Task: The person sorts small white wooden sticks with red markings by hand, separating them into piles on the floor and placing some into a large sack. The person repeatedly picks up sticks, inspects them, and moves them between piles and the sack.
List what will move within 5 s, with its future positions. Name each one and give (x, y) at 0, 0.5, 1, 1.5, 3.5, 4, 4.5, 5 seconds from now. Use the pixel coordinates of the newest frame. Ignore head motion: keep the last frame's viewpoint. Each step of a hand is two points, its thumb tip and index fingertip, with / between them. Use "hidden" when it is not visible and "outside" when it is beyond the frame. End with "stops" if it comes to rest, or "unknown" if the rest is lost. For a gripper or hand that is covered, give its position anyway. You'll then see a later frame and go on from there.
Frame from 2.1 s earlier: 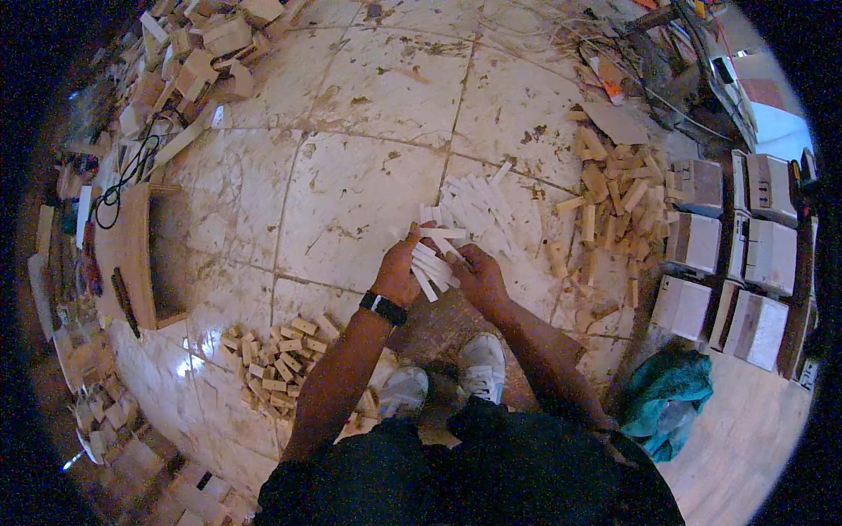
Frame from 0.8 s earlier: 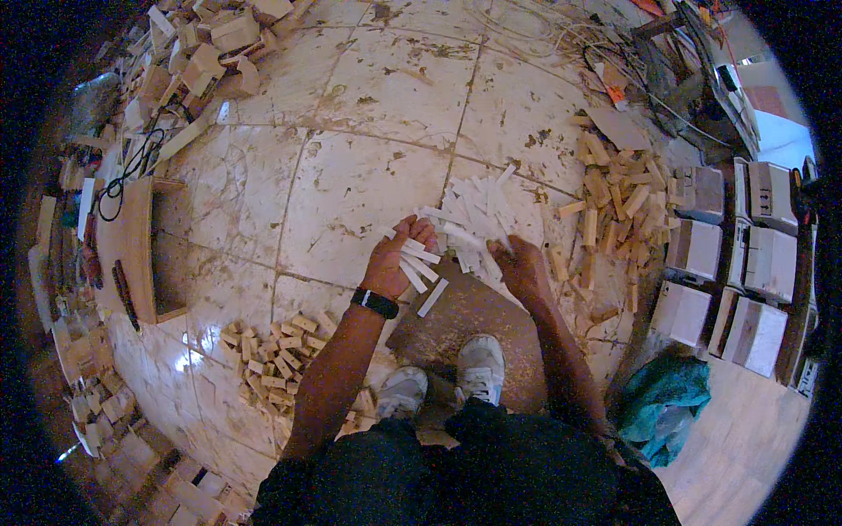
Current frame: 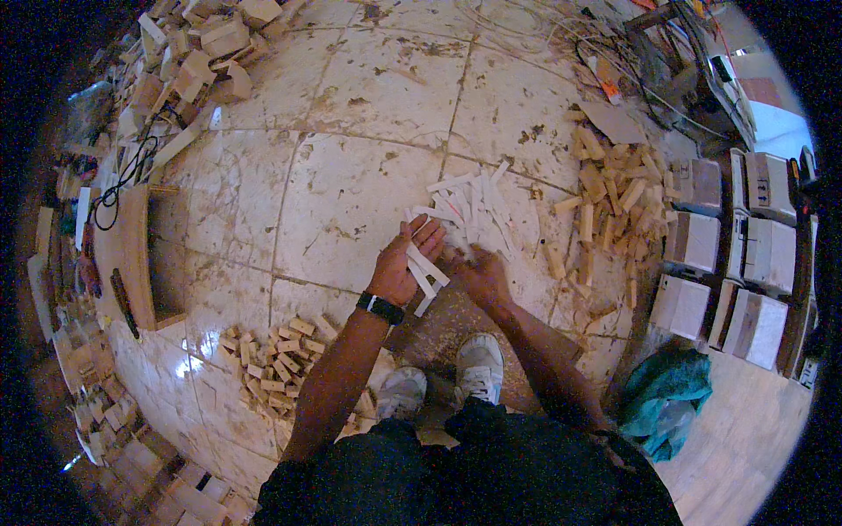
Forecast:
bunch of white wooden sticks: hidden hidden hidden hidden (610, 472) (619, 510) (668, 390) (524, 288)
short white stick: hidden hidden (531, 289) (554, 342) (511, 342) (537, 359) (616, 386) (432, 181)
left hand: (403, 223)/(426, 219) (401, 227)/(413, 218) (435, 301)/(429, 286) (535, 314)/(541, 307) (537, 337)/(535, 331) (562, 358)/(564, 349) (623, 400)/(623, 381) (448, 190)/(452, 188)
right hand: (450, 256)/(462, 248) (458, 253)/(474, 243) (518, 286)/(522, 300) (539, 356)/(540, 348) (597, 472)/(601, 462) (630, 500)/(626, 500) (659, 387)/(649, 388) (517, 271)/(513, 280)

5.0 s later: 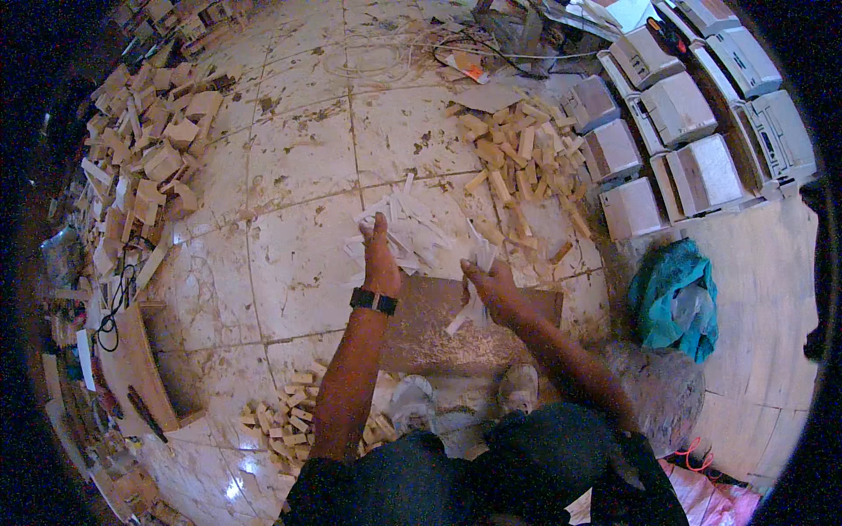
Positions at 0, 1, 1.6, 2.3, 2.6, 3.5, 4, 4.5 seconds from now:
bunch of white wooden sticks: (478, 274) (490, 253) (411, 310) (421, 301) (437, 299) stops
short white stick: (367, 225) (408, 291) (362, 289) (366, 275) (346, 255) (376, 253) (395, 272) (385, 276)
left hand: (381, 226)/(386, 224) (430, 318)/(422, 287) (364, 275)/(369, 267) (383, 272)/(383, 278) (369, 253)/(366, 262) (397, 257)/(392, 268) (408, 273)/(402, 274) (405, 282)/(404, 281)
right hand: (464, 263)/(467, 273) (480, 232)/(477, 237) (380, 308)/(383, 309) (403, 303)/(401, 300) (416, 301)/(412, 304) (417, 315)/(409, 308) (415, 301)/(411, 299) (413, 295)/(408, 289)

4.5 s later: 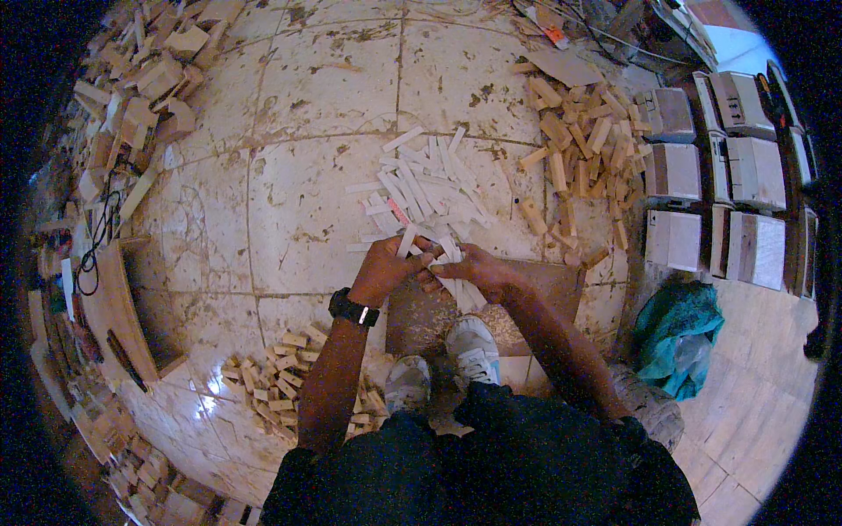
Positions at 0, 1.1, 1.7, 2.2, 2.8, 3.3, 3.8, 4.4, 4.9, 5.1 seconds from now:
bunch of white wooden sticks: (457, 274) (467, 262) (469, 252) (465, 249) (466, 263) (460, 255) (459, 250) (454, 213) (451, 191) (464, 203)
short white stick: (407, 241) (391, 218) (398, 202) (406, 203) (376, 181) (417, 219) (411, 215) (387, 185) (373, 175) (366, 189)
left hand: (430, 253)/(428, 250) (413, 224)/(405, 235) (412, 208)/(400, 211) (435, 209)/(428, 206) (402, 194)/(393, 203) (442, 228)/(432, 229) (435, 229)/(425, 227) (412, 196)/(402, 204) (397, 181)/(390, 196) (391, 194)/(387, 209)
right hand: (435, 270)/(428, 258) (449, 255)/(448, 251) (454, 237)/(455, 233) (448, 237)/(450, 231) (447, 261)/(444, 252) (449, 244)/(444, 233) (441, 241)/(444, 240) (437, 198)/(440, 195) (434, 177)/(440, 180) (447, 182)/(448, 182)

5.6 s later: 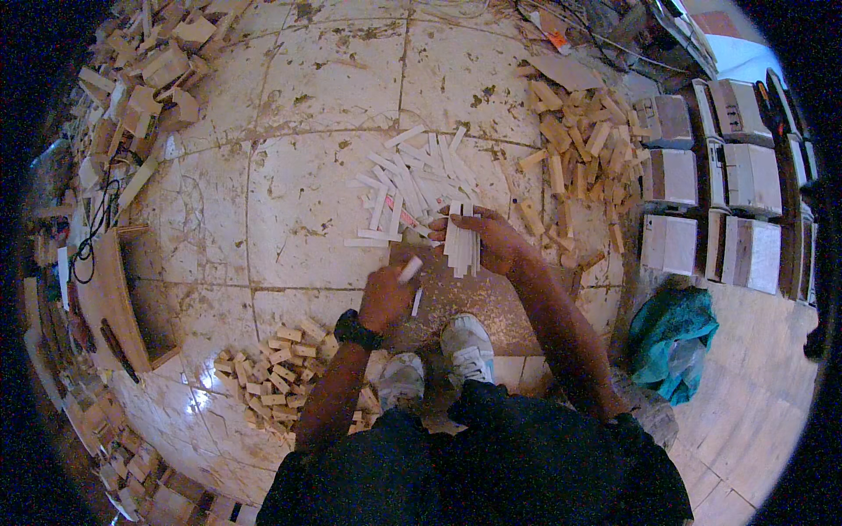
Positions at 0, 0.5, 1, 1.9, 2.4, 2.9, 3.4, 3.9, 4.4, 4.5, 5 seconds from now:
bunch of white wooden sticks: (462, 241) (450, 243) (462, 234) (456, 227) (460, 224) (449, 220) (458, 227) (458, 223) hidden hidden hidden
short white stick: (410, 270) (404, 208) (387, 171) hidden hidden hidden hidden hidden hidden hidden hidden
left hand: (423, 274)/(414, 264) (429, 214)/(428, 210) (407, 177)/(402, 187) (411, 196)/(390, 189) (426, 223)/(417, 229) (454, 229)/(441, 246) (440, 228)/(433, 243) (433, 237)/(429, 243) (399, 233)/(398, 234) (401, 223)/(399, 219) (396, 280)/(396, 267)
right hand: (455, 219)/(442, 213) (434, 227)/(433, 225) (447, 220)/(447, 213) (452, 207)/(446, 198) (450, 202)/(446, 197) (446, 202)/(433, 192) (446, 203)/(442, 196) (461, 189)/(451, 183) (468, 165)/(472, 155) (494, 183)/(499, 170) (676, 419)/(677, 417)

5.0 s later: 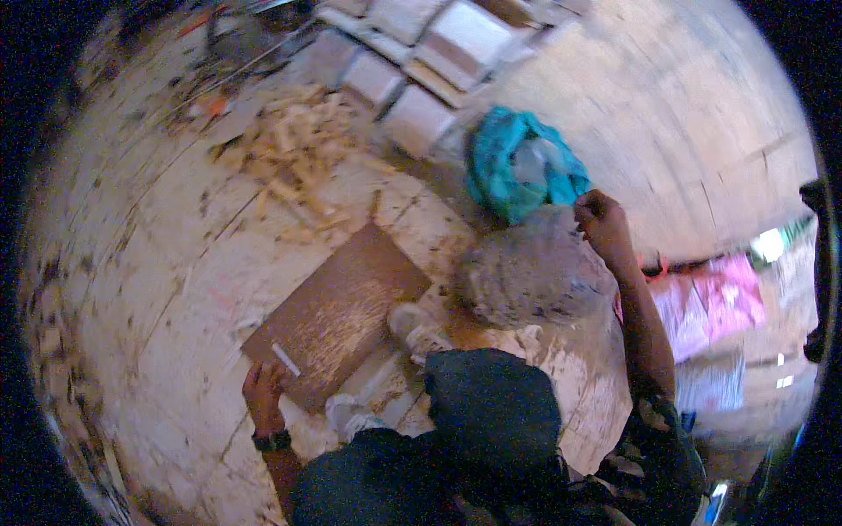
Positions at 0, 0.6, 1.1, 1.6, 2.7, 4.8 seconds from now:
bunch of white wooden sticks: hidden hidden hidden hidden (508, 212) (277, 358)
left hand: (274, 365)/(269, 358) (214, 357)/(208, 344) (236, 325)/(228, 311) (260, 325)/(249, 304) (419, 273)/(430, 250) (273, 347)/(271, 345)
right hand: (567, 210)/(569, 208) (570, 271)/(559, 260) (508, 322)/(498, 316) (515, 318)/(509, 313) (500, 246)/(493, 238) (277, 352)/(266, 339)

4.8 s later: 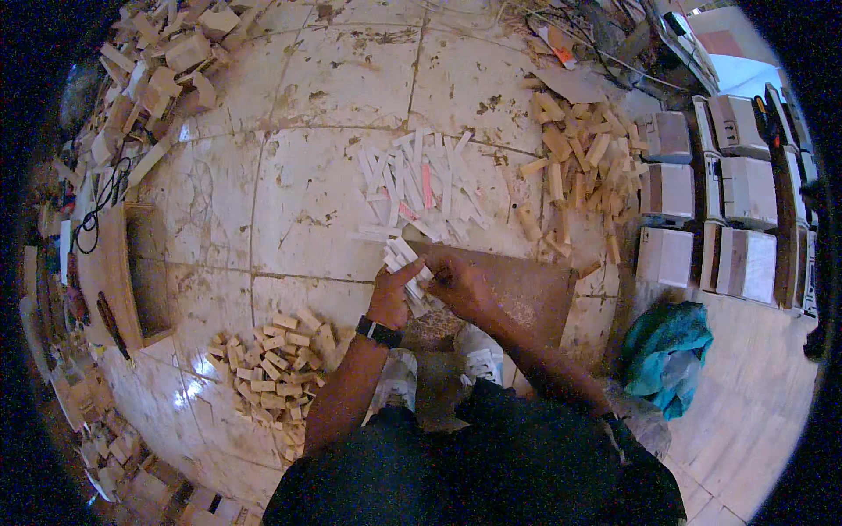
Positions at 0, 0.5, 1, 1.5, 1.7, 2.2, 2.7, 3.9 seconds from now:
bunch of white wooden sticks: (408, 272) (399, 272) (395, 270) (395, 269) (394, 270) (393, 271) (394, 270) (382, 259)
left hand: (418, 263)/(415, 258) (399, 253)/(402, 251) (397, 251)/(402, 245) (397, 250)/(403, 241) (404, 257)/(406, 246) (399, 252)/(400, 246) (401, 250)/(402, 246) (392, 239)/(387, 238)
right hand: (424, 278)/(426, 256) (438, 240)/(441, 234) (418, 268)/(415, 247) (446, 206)/(458, 195) (408, 264)/(405, 249) (427, 247)/(436, 246) (422, 249)/(436, 253) (422, 211)/(435, 198)

